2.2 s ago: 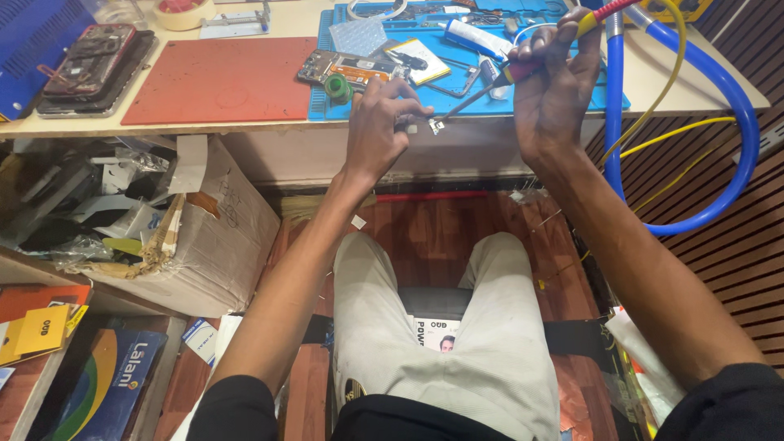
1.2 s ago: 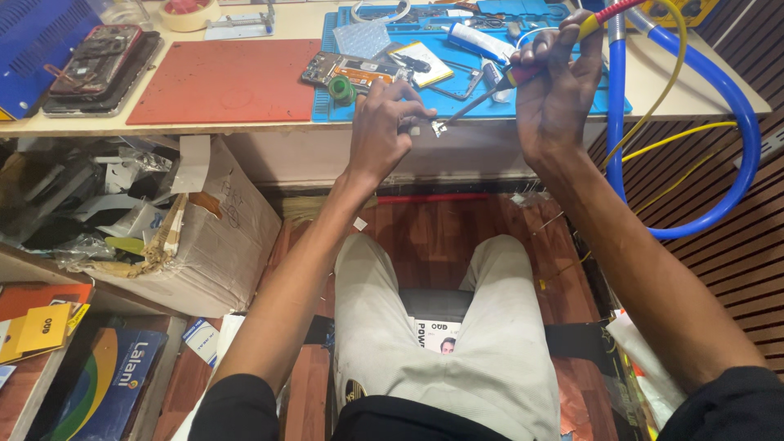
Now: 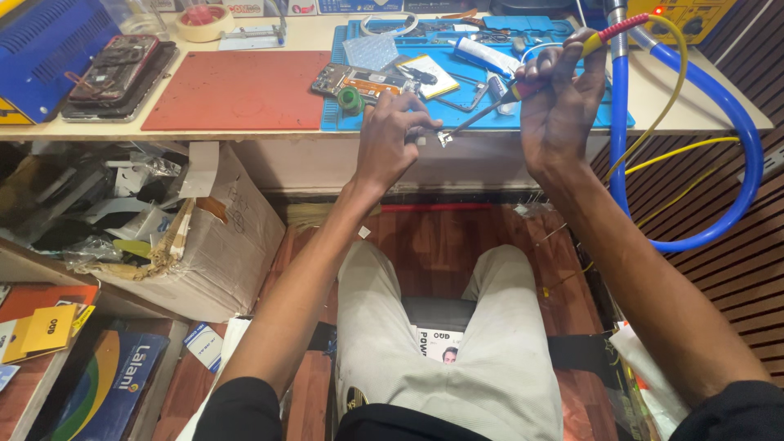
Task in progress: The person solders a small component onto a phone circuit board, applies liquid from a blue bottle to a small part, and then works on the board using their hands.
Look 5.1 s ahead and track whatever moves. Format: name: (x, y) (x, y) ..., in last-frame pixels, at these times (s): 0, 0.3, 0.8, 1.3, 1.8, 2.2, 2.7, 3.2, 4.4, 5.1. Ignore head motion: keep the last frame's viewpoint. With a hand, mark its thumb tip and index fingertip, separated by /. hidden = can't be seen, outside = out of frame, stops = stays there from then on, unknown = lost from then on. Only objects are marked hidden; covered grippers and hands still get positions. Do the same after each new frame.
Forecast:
red and yellow soldering iron: (546, 76) (545, 77) (546, 77) (546, 76) (546, 75) (544, 76) (546, 74) (561, 48) outside outside
left hand: (412, 139)/(438, 128) (410, 139)/(437, 127) (412, 136)/(438, 127) (410, 137)/(437, 128) (413, 136)/(438, 127) (413, 135)/(438, 128) (412, 135)/(438, 127) (421, 119)/(433, 109) outside (613, 21)/(603, 20)
right hand: (572, 46)/(569, 43) (572, 47)/(569, 44) (571, 49)/(567, 48) (574, 47)/(570, 44) (571, 48)/(567, 48) (572, 47)/(568, 44) (576, 46)/(569, 47) (581, 42)/(586, 28) (622, 7)/outside outside

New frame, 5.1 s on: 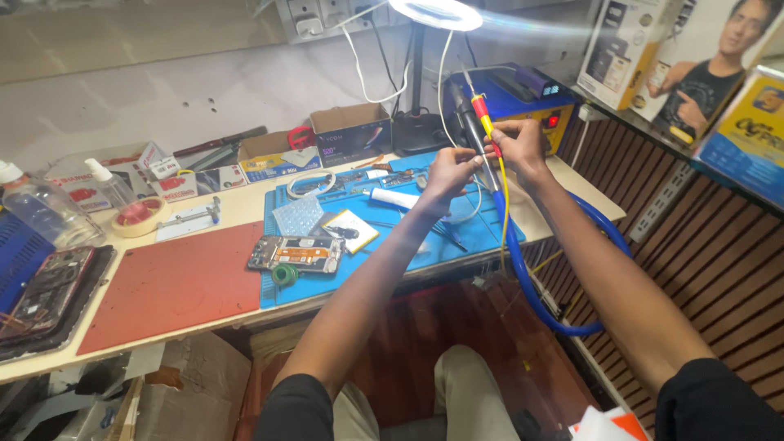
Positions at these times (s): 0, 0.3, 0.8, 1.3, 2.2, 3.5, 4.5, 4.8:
red and yellow soldering iron: (484, 116) (482, 112) (483, 104) (480, 101) (478, 105) (472, 107) hidden hidden
left hand: (482, 158)/(476, 154) (484, 150)/(478, 145) (482, 153)/(479, 146) (462, 161)/(460, 155) (378, 183)/(380, 178) (268, 193)/(263, 184) (166, 213)/(169, 205) (175, 230)/(179, 223)
right hand: (493, 130)/(489, 127) (495, 122)/(483, 122) (490, 104)/(486, 117) (486, 102)/(487, 117) (497, 131)/(505, 124) (309, 177)/(295, 156) (234, 192)/(222, 188) (213, 235)/(196, 224)

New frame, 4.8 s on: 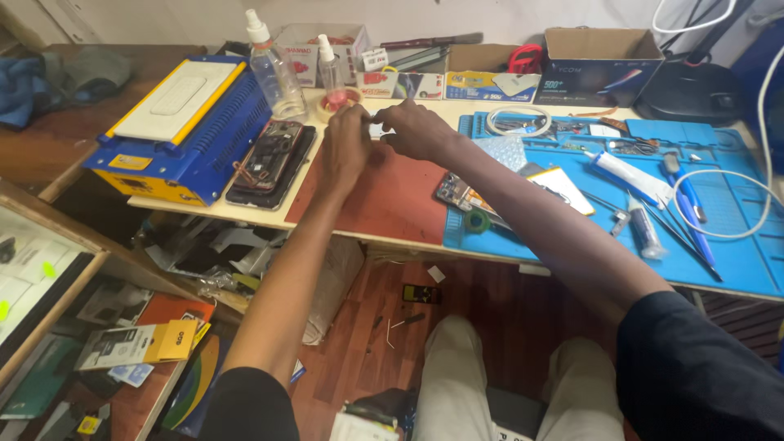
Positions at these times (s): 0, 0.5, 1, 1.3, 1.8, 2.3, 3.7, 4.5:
teal squeeze bottle: hidden outside outside outside outside hidden (551, 220) (573, 218)
left hand: (361, 125)/(365, 119) (369, 158)/(365, 146) outside outside outside unknown
right hand: (390, 140)/(378, 124) (381, 161)/(378, 154) (0, 328)/outside outside outside outside (542, 247)/(581, 211) (564, 247)/(599, 206)

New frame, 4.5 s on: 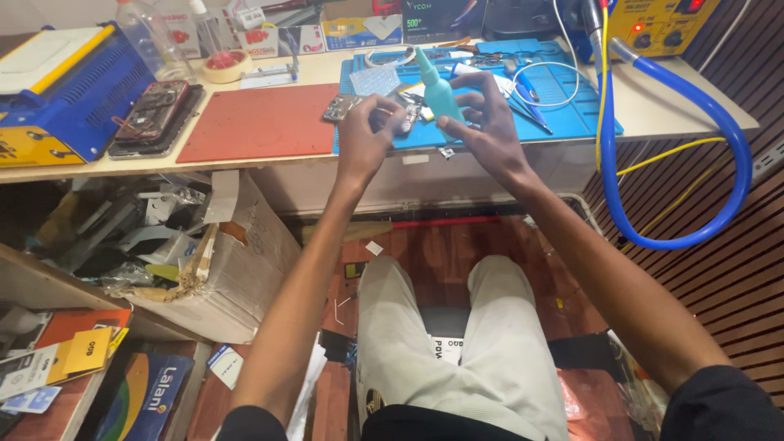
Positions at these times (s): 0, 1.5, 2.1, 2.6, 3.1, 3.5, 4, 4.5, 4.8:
teal squeeze bottle: (439, 97) (459, 92) (484, 96) (479, 101) (475, 101) (475, 100) (474, 100) (474, 99) (508, 59)
left hand: (403, 112)/(398, 112) (386, 115)/(382, 110) (423, 155)/(422, 125) (421, 158)/(428, 139) stops
right hand: (437, 122)/(455, 84) (472, 99)/(456, 75) (496, 81)/(490, 75) (478, 90)/(482, 60) (470, 95)/(476, 63) (469, 98)/(474, 64) (469, 98)/(474, 68) (474, 89)/(480, 65) (531, 55)/(522, 57)

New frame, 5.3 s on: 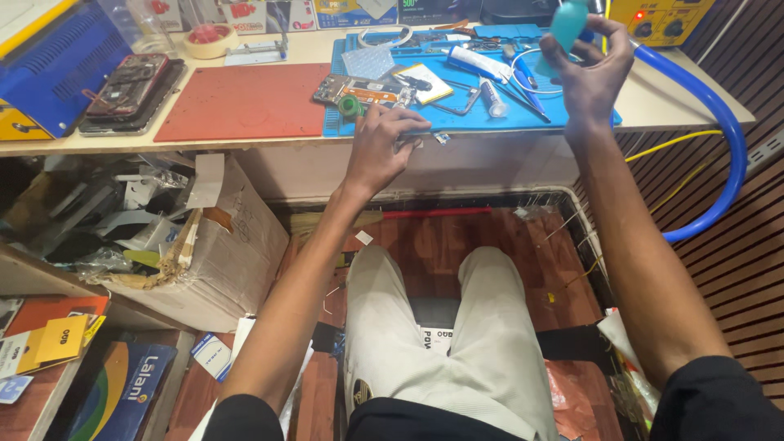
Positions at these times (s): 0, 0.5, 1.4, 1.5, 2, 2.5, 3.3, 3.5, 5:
teal squeeze bottle: (566, 27) (565, 67) (582, 63) (579, 59) (592, 51) stops
blue cleaning brush: (523, 74) (523, 74) (523, 74) (523, 74) (528, 66) (546, 41) (506, 51) (498, 65) (517, 66)
left hand: (420, 143)/(428, 129) (420, 144)/(428, 130) (418, 144)/(426, 129) (419, 144)/(427, 129) (421, 146)/(429, 130) (419, 145)/(429, 130) (416, 144)/(427, 129) (411, 140)/(424, 127) (409, 134)/(410, 122)
right hand: (549, 41)/(581, 31) (547, 86)/(583, 58) (533, 99)/(547, 99) (533, 99)/(545, 97) (541, 66)/(555, 64) (558, 29)/(574, 21) (525, 44)/(521, 44) (506, 64)/(506, 53) (500, 59)/(500, 60)

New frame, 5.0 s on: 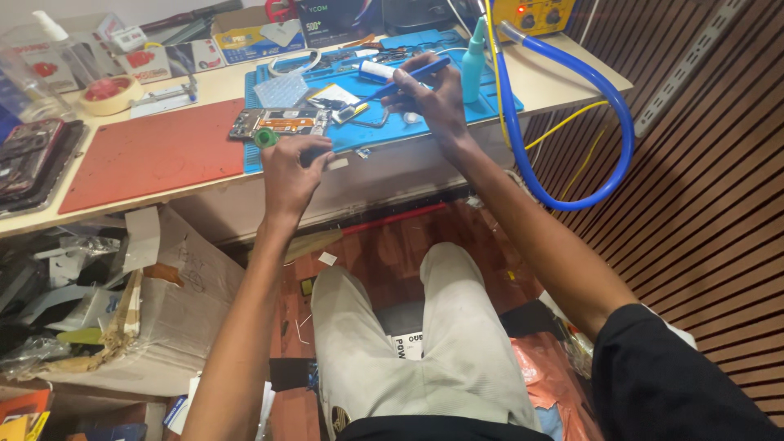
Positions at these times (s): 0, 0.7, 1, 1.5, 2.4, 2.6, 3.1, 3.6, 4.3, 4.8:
blue cleaning brush: (410, 77) (381, 105) (380, 120) (390, 115) (393, 127) (394, 123) (390, 131) (395, 121) (404, 143) (387, 136)
small circuit board: (363, 152) (363, 152) (363, 152) (363, 152) (359, 154) (358, 154) (360, 156) (359, 154) (356, 150) (356, 129)
left hand: (333, 155)/(330, 143) (347, 158)/(334, 128) (347, 148)/(345, 120) (346, 157)/(343, 128) (331, 164)/(356, 142) (334, 162)/(355, 143) (367, 172)/(356, 144) (358, 165)/(356, 143) (351, 157)/(360, 132) (347, 136)/(345, 124)
right hand: (399, 71)/(401, 71) (414, 92)/(412, 90) (406, 113)/(405, 104) (414, 112)/(391, 101) (412, 130)/(390, 117) (412, 126)/(390, 115) (409, 130)/(386, 119) (410, 126)/(390, 110) (370, 150)/(363, 142) (383, 122)/(368, 109)

